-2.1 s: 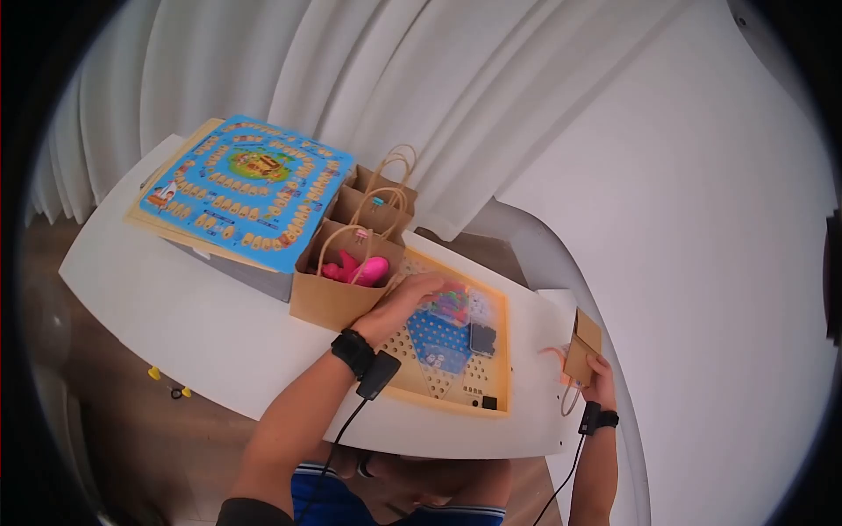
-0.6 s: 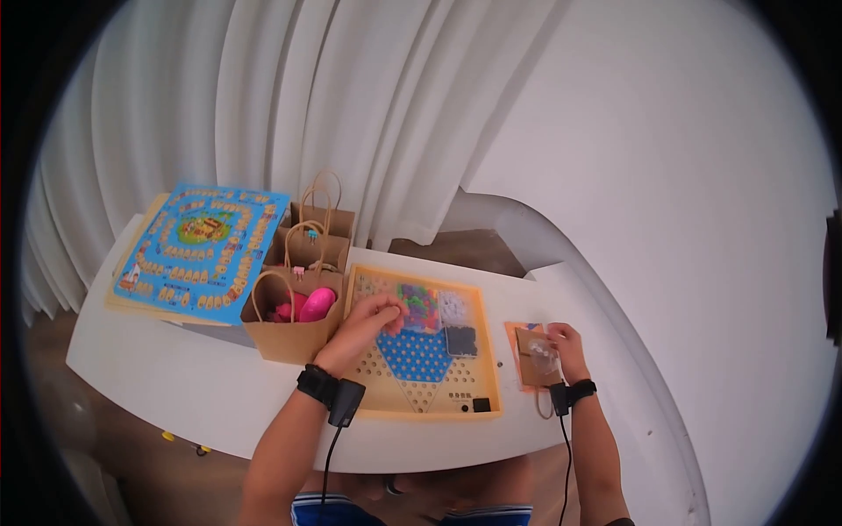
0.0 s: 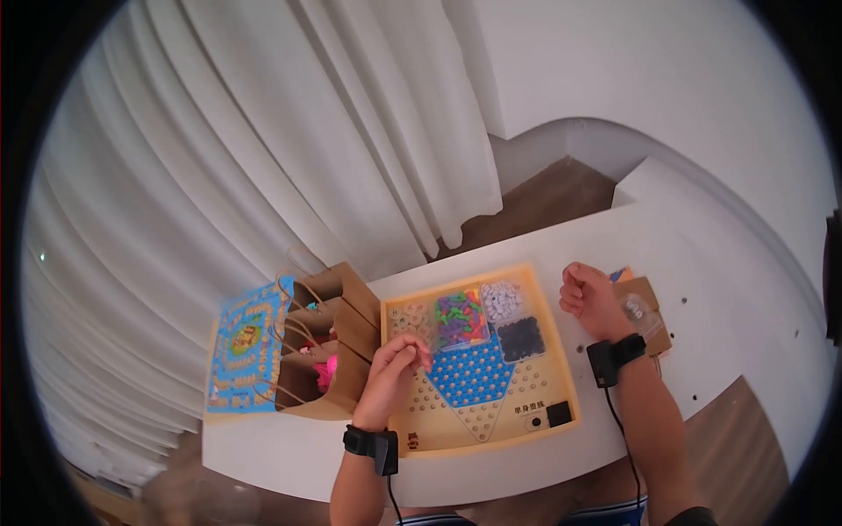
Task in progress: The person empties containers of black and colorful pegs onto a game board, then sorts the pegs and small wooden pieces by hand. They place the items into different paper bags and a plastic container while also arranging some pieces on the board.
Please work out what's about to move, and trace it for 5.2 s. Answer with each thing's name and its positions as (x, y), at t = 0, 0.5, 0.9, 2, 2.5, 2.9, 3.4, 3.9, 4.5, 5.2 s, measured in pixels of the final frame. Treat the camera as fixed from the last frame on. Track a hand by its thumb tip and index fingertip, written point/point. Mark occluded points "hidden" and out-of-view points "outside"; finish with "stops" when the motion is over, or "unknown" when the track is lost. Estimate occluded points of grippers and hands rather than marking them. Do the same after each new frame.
small clear box for black pieces: (521, 339) (521, 339) (521, 340) (498, 369) (472, 363) (473, 389) (453, 363) (507, 337) (493, 320) (597, 354)
left hand: (414, 347)/(423, 351) (501, 373)/(503, 352) (523, 364)/(528, 342) (479, 365)/(474, 356) (449, 371)/(455, 354) (464, 401)/(462, 398) (432, 378)/(450, 339) (491, 336)/(502, 320) (507, 315)/(508, 295) (504, 318)/(499, 304)
right hand: (574, 267)/(571, 281) (571, 272)/(573, 281) (571, 276)/(572, 285) (566, 277)/(565, 285) (565, 275)/(563, 283) (566, 277)/(563, 285) (565, 278)/(563, 286) (579, 269)/(577, 277) (660, 247)/(654, 248) (648, 251)/(643, 251)

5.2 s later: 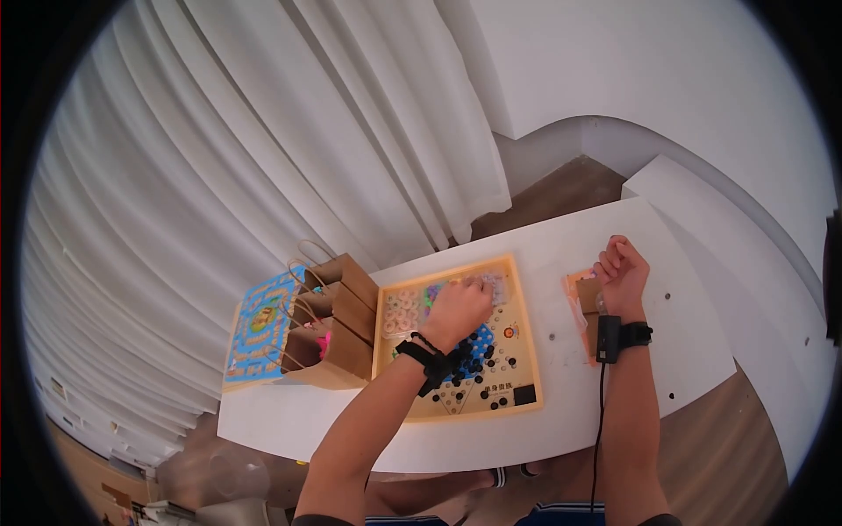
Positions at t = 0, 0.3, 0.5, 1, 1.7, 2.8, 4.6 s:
small clear box for white pieces: (491, 289) (491, 291) (489, 297) (480, 293) (479, 310) (459, 304) (460, 311)
left hand: (483, 305)/(479, 292) (485, 310)/(480, 299) (477, 297)/(473, 289) (460, 285)/(451, 280) (454, 331)/(453, 314) (432, 318)/(448, 292) (442, 317)/(449, 294)

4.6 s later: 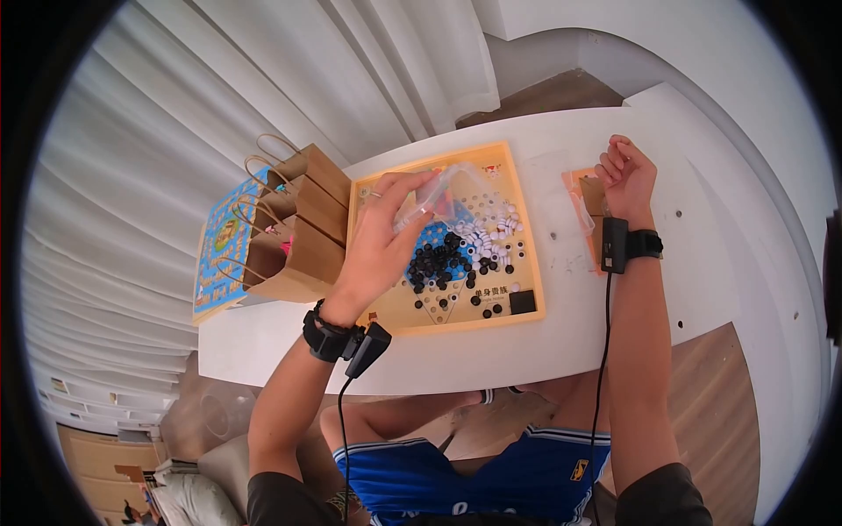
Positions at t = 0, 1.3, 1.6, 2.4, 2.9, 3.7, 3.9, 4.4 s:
small clear box for white pieces: (447, 197) (439, 201) (636, 147) hidden hidden hidden hidden hidden
clear box for colorful pegs: (434, 197) (434, 197) (434, 197) (434, 197) (435, 200) (413, 222) (411, 213) (428, 199)
left hand: (425, 202)/(433, 175) (387, 242)/(397, 202) (339, 252)/(343, 231) (376, 249)/(383, 239) (391, 231)/(396, 216) (364, 219)/(404, 218) (363, 224)/(392, 204) (371, 229)/(395, 207)
right hand: (620, 143)/(613, 140) (478, 198)/(471, 177) (671, 185)/(664, 164) (461, 227)/(452, 200) (422, 229)/(403, 191) (404, 239)/(385, 215) (392, 256)/(370, 238) (400, 191)/(393, 200)

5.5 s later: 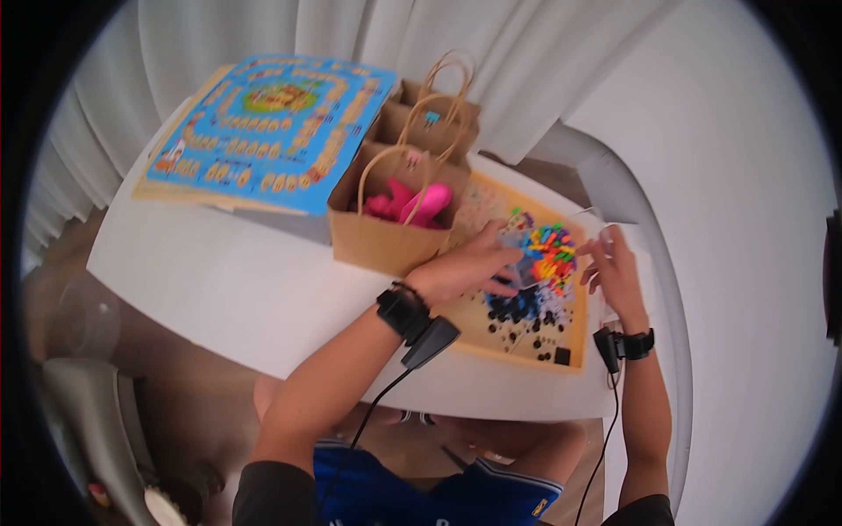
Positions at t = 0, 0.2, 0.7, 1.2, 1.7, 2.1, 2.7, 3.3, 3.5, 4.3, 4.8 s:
clear box for colorful pegs: (553, 252) (555, 249) (559, 241) (562, 255) (626, 253) (671, 275) hidden hidden hidden hidden hidden
clear box for wooden discs: (479, 210) (479, 210) (479, 210) (479, 210) (479, 210) (479, 210) (479, 210) (474, 216) (474, 216) (516, 224) (509, 225)
left hand: (522, 252)/(509, 230) (522, 253)/(508, 230) (520, 253)/(513, 231) (521, 246)/(512, 232) (521, 239)/(523, 230) (522, 242)/(528, 237) (525, 265)/(526, 288) (527, 283)/(526, 302) (527, 276)/(528, 292) (512, 213)/(502, 208) (516, 219)/(488, 200)
right hand: (592, 243)/(595, 240) (610, 243)/(607, 237) (627, 250)/(615, 237) (597, 309)/(590, 279) (666, 289)/(661, 268) (712, 297)/(710, 290) (669, 258)/(678, 249) (486, 227)/(483, 186) (486, 225)/(482, 188) (515, 277)/(525, 230) (525, 273)/(526, 228)

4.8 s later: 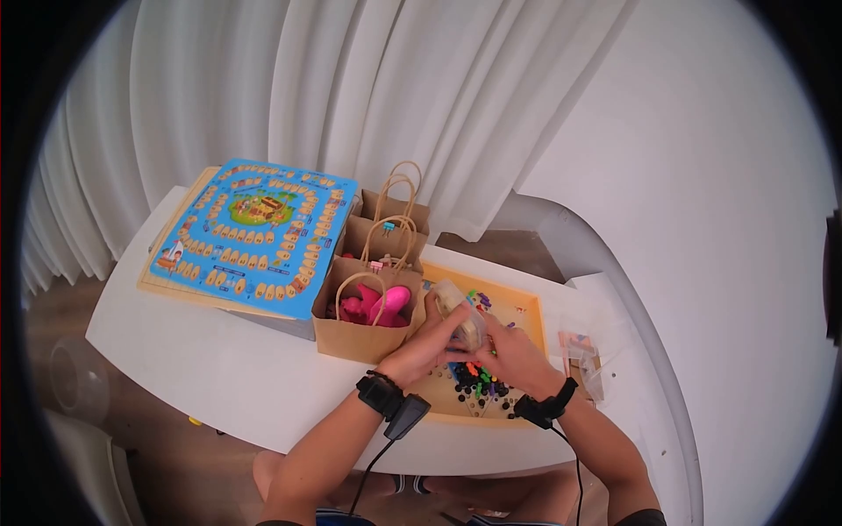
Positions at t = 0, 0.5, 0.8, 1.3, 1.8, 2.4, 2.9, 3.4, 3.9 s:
clear box for wooden discs: (458, 314) (487, 313) (497, 310) (508, 321) (606, 292) (611, 312) stops
left hand: (466, 305)/(445, 289) (483, 329)/(461, 289) (476, 332)/(470, 298) (479, 337)/(483, 305) (482, 324)/(484, 311) (481, 336)/(488, 324) (479, 335)/(485, 331) (468, 324)/(471, 326) (469, 326)/(472, 327)
right hand: (481, 348)/(478, 310) (524, 325)/(520, 308) (535, 330)/(535, 312) (542, 338)/(539, 325) (618, 305)/(614, 295) (625, 319)/(625, 313) (589, 310)/(590, 301) (469, 358)/(469, 327) (563, 344)/(573, 328)

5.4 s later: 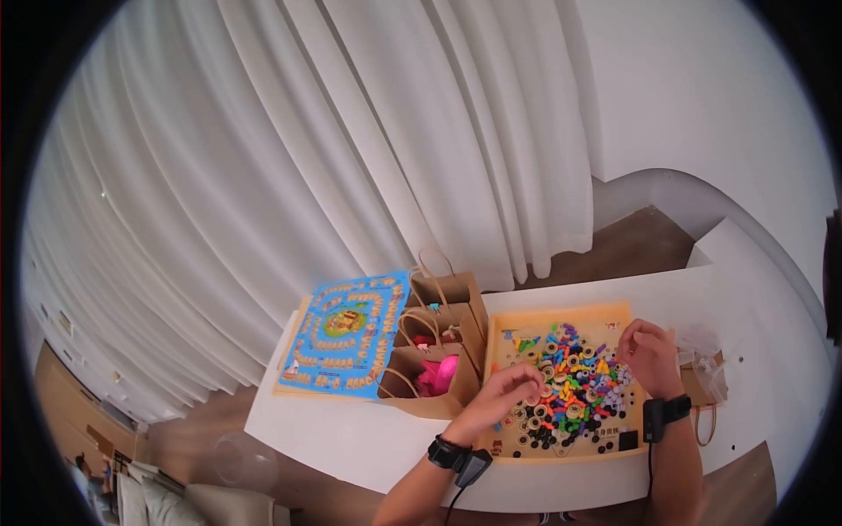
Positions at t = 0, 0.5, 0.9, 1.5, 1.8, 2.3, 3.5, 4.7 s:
three brown paper bags clipped together: (438, 346) (438, 346) (438, 349) (479, 370) (483, 350) (527, 376) (522, 383) (537, 359)
left hand: (535, 386)/(539, 390) (347, 383)/(352, 375) (422, 355)/(423, 342) (510, 368)/(506, 360) (556, 371)/(555, 366) (554, 339)/(552, 325) (468, 349)/(476, 327) (490, 325)/(493, 302)
right hand: (637, 335)/(629, 341) (643, 337)/(634, 338) (644, 339)/(637, 339) (648, 338)/(639, 338) (647, 339)/(638, 339) (647, 339)/(639, 340) (546, 346)/(562, 323) (577, 332)/(577, 316)

